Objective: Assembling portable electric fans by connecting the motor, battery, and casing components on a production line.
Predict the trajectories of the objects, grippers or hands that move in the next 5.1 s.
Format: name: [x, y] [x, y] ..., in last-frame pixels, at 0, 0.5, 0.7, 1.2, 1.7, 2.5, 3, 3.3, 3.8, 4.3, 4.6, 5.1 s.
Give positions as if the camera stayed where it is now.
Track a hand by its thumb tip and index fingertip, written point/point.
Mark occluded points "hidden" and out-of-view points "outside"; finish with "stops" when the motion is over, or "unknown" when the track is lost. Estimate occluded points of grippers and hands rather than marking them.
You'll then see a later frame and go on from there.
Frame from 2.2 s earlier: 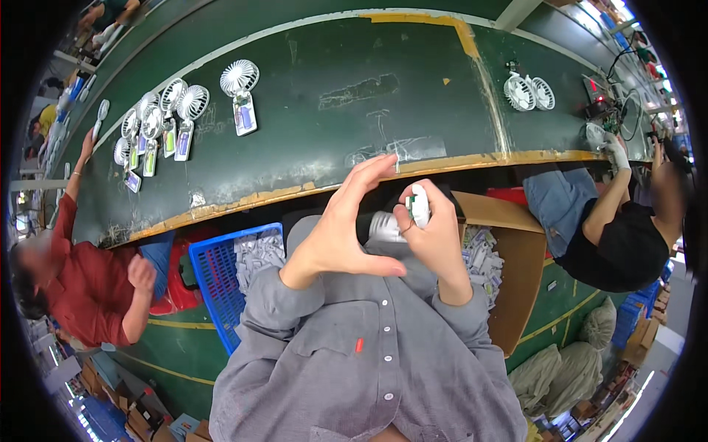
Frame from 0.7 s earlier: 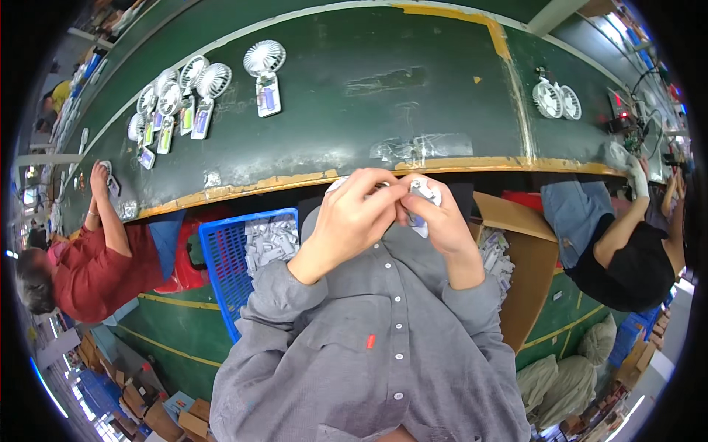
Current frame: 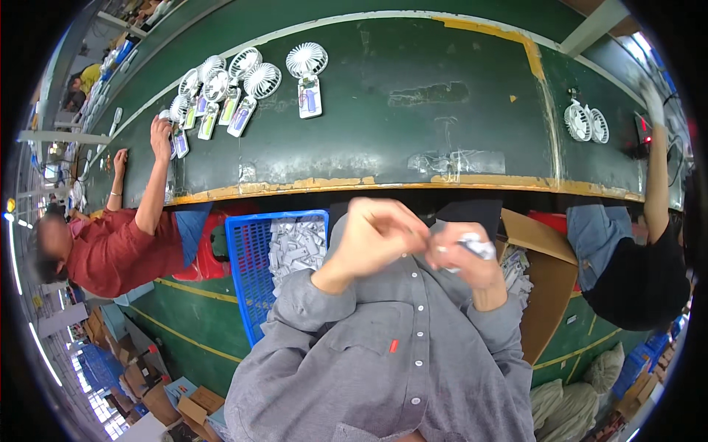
white fan head with wired circuit board: [367, 199] [356, 206] [374, 223] [509, 275] [565, 231] [586, 137] [586, 137] [586, 137] [586, 137] [586, 137] [586, 137] hidden
white fan handle with purple battery: [473, 250] [494, 265] [504, 278] hidden hidden hidden hidden hidden hidden hidden hidden hidden
white fan head with wired circuit board: [306, 61] [306, 61] [306, 61] [306, 61] [306, 61] [392, 163] [391, 227] [388, 243] [472, 261] [440, 264] [423, 265] [413, 294]
white fan handle with purple battery: [310, 98] [310, 98] [310, 98] [310, 98] [304, 115] [442, 154] [440, 206] [450, 271] [456, 307] [469, 337] [462, 339] [459, 354]
left hand: [406, 233]/[411, 224] [291, 180]/[288, 167] [288, 175]/[288, 164] [415, 166]/[434, 155] [318, 145]/[305, 116] [412, 163]/[421, 141] [416, 201]/[427, 175] [412, 218]/[433, 191] [438, 270]/[462, 258] [436, 288]/[457, 285] [435, 299]/[456, 294] [448, 327]/[457, 323]
right hand: [450, 253]/[448, 258] [495, 247]/[493, 249] [511, 262]/[506, 265] [525, 266]/[507, 223] [577, 250]/[575, 216] [550, 149]/[566, 133] [441, 221]/[449, 210] [460, 267]/[440, 257] [457, 271]/[446, 282] [458, 295]/[446, 301] [452, 300]/[440, 308] [456, 328]/[452, 335]

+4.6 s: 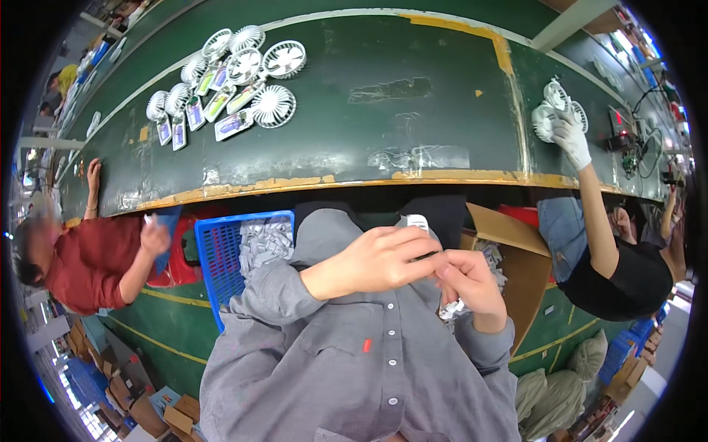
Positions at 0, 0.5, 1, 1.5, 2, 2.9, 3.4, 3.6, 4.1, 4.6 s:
white fan head with wired circuit board: [416, 225] [405, 262] [433, 282] [459, 242] [469, 233] [577, 227] [566, 198] [546, 176] [568, 119] [568, 119]
white fan handle with purple battery: [452, 307] [449, 327] hidden hidden hidden hidden hidden hidden hidden hidden
white fan head with wired circuit board: [273, 106] [273, 106] [273, 106] [273, 106] [273, 106] [276, 115] [278, 120] [307, 139] [361, 130] [365, 189]
white fan handle with purple battery: [233, 125] [233, 125] [233, 125] [233, 125] [233, 125] [232, 123] [231, 121] [252, 128] [413, 154] [401, 270]
left hand: [425, 268]/[444, 260] [437, 297]/[446, 292] [411, 279]/[418, 273] [336, 214]/[338, 195] [392, 161]/[398, 137] [347, 29]/outside [280, 129]/[263, 98] [309, 153]/[299, 122] [309, 116]/[368, 93] [323, 166]/[369, 153]
right hand: [440, 269]/[429, 278] [443, 301]/[440, 310] [454, 362]/[447, 359] [469, 272]/[475, 243] [471, 229]/[471, 208] [559, 222]/[548, 200] [545, 197]/[531, 184] [536, 175]/[526, 168] [532, 131]/[541, 124] [430, 255]/[407, 251]

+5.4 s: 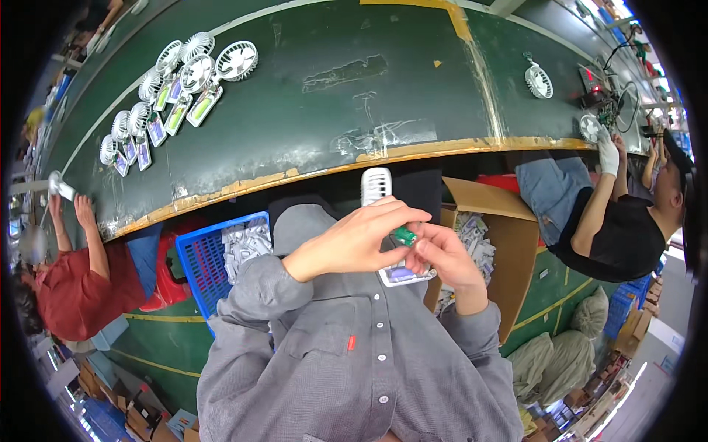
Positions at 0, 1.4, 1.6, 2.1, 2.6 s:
white fan head with wired circuit board: [376, 186] hidden [364, 204] [407, 236] [394, 206]
white fan handle with purple battery: [406, 273] [396, 245] [398, 256] [415, 279] hidden
left hand: [404, 249]/[425, 221] [389, 239]/[400, 229] [373, 249]/[390, 240] [401, 265]/[413, 261] [347, 218]/[340, 214]
right hand: [419, 241]/[408, 243] [395, 235]/[391, 235] [391, 246]/[389, 249] [413, 272]/[417, 281] [477, 272]/[488, 263]

